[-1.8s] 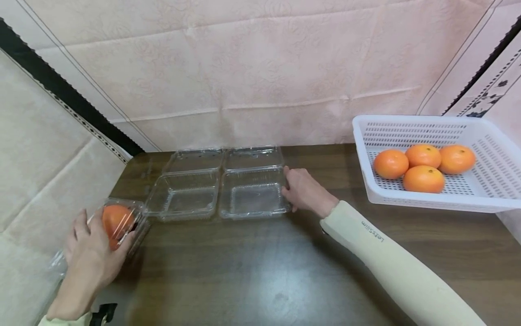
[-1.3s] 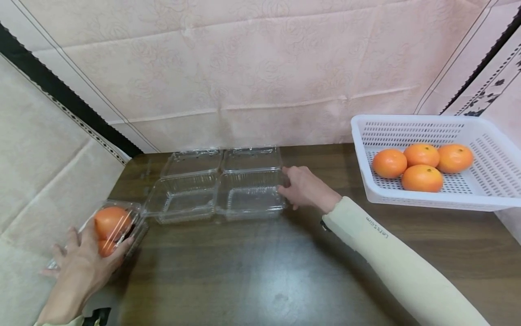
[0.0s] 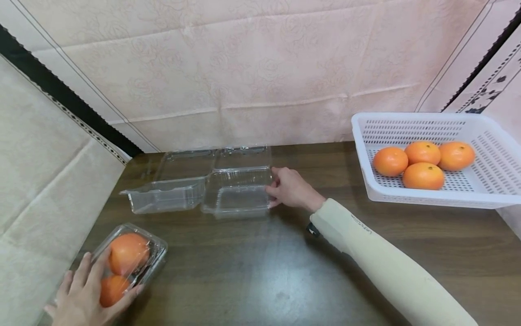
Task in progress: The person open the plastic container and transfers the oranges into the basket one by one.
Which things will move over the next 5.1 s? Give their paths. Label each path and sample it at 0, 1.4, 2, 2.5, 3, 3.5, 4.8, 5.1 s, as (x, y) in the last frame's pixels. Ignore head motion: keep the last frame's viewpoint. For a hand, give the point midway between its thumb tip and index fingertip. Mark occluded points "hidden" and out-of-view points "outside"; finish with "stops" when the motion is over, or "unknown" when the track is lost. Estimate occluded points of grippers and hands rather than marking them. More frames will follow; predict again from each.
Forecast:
clear plastic clamshell container: (121, 269) (206, 272) (239, 264) (257, 252) (269, 241) (280, 225) (299, 201) (299, 200)
empty clear clamshell container: (239, 183) (227, 179) (220, 180) stops
empty clear clamshell container: (172, 184) (162, 185) (157, 187) (153, 188) stops
orange: (129, 254) (217, 255) (249, 249) (268, 240) (281, 231) (290, 215) (310, 194) (311, 194)
orange: (112, 290) (194, 295) (227, 286) (247, 271) (258, 258) (269, 238) (284, 209) (284, 208)
left hand: (124, 263) (212, 277) (245, 271) (264, 259) (275, 246) (284, 228) (289, 204) (280, 204)
right hand: (267, 179) (250, 172) (244, 175) (249, 172) (267, 185) (292, 218) (312, 202) (314, 202)

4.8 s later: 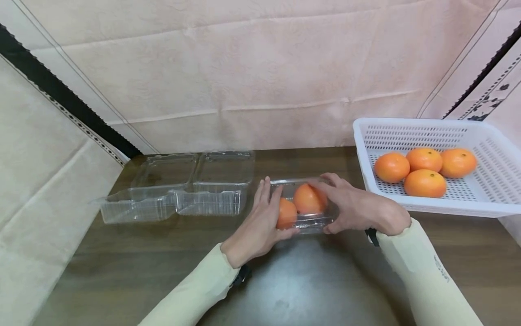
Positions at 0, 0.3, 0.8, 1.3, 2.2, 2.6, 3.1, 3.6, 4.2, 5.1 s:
clear plastic clamshell container: (300, 206) (300, 205) (303, 204) (304, 204) (305, 202) (306, 197) (304, 190) stops
orange: (310, 199) (312, 199) (316, 198) (317, 198) stops
left hand: (288, 209) (280, 209) (277, 212) (277, 210) (270, 204) (269, 209) (270, 214) (273, 211) stops
right hand: (313, 207) (315, 207) (319, 206) (321, 206) (326, 190) (330, 168) (331, 162) (321, 191) (321, 196) (312, 195)

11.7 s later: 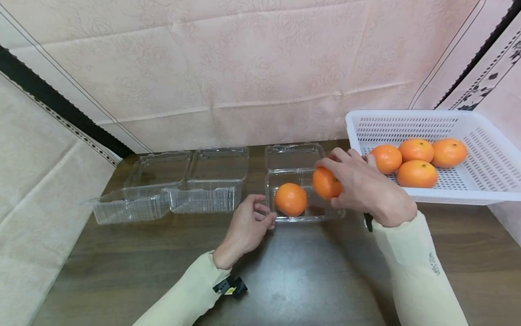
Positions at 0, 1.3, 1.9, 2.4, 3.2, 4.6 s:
orange: (328, 182) (344, 176) (355, 173) (364, 170) (376, 167) (387, 166)
right hand: (322, 185) (336, 179) (348, 174) (355, 172) (367, 166) (378, 166)

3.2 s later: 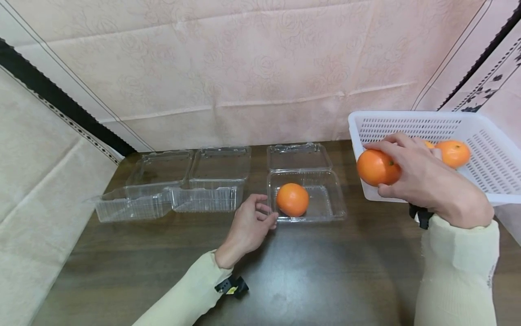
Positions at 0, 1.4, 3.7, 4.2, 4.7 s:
orange: (379, 168) (390, 167) (386, 176) stops
right hand: (370, 167) (381, 167) (385, 172) (380, 166) (359, 160)

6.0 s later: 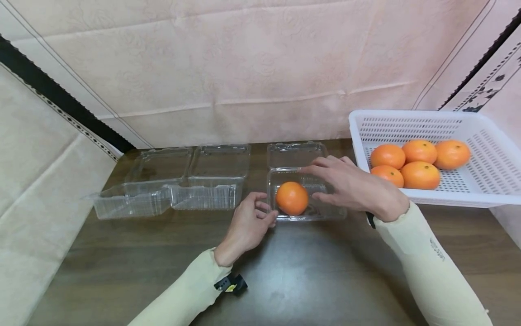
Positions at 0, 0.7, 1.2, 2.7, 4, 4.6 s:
orange: (292, 198) (292, 198) (289, 200) (297, 200) (301, 199) (307, 194)
right hand: (304, 187) (295, 197) (291, 199) (294, 207) (298, 204) (303, 200)

